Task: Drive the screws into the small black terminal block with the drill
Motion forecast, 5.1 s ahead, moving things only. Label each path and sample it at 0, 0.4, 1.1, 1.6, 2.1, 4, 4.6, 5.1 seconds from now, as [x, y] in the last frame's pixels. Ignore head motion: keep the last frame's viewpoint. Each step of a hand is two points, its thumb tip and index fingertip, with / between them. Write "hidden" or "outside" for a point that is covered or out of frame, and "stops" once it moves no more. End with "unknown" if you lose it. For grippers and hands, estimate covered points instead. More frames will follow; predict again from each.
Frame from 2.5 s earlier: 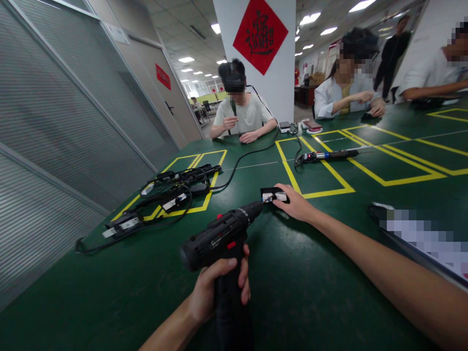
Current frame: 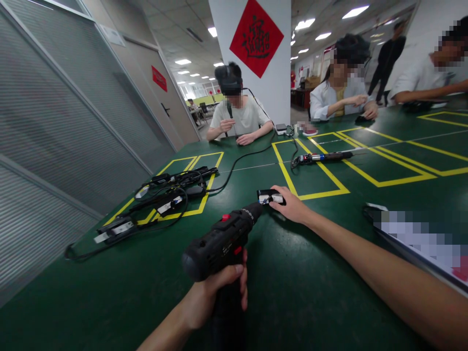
black and red cordless drill: [224, 249] [222, 248] [222, 247] [222, 246] [222, 246] [220, 248] [210, 268] [217, 250]
left hand: [241, 266]/[248, 261] [237, 262]/[248, 251] [237, 263]/[245, 259] [237, 262]/[246, 256] [237, 262]/[246, 256] [237, 267]/[247, 254] [208, 302]/[223, 261] [222, 281]/[230, 265]

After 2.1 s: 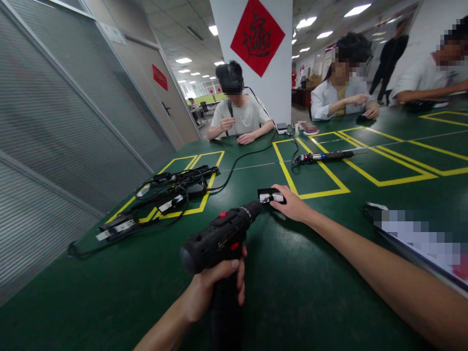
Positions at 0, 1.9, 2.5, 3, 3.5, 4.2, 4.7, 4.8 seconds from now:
black and red cordless drill: [222, 244] [220, 245] [210, 266] [217, 248] [218, 242] [215, 243] [218, 245] [219, 245]
left hand: [237, 260]/[246, 253] [237, 264]/[247, 252] [208, 298]/[223, 259] [222, 279]/[230, 263] [228, 263]/[237, 252] [227, 261]/[241, 252] stops

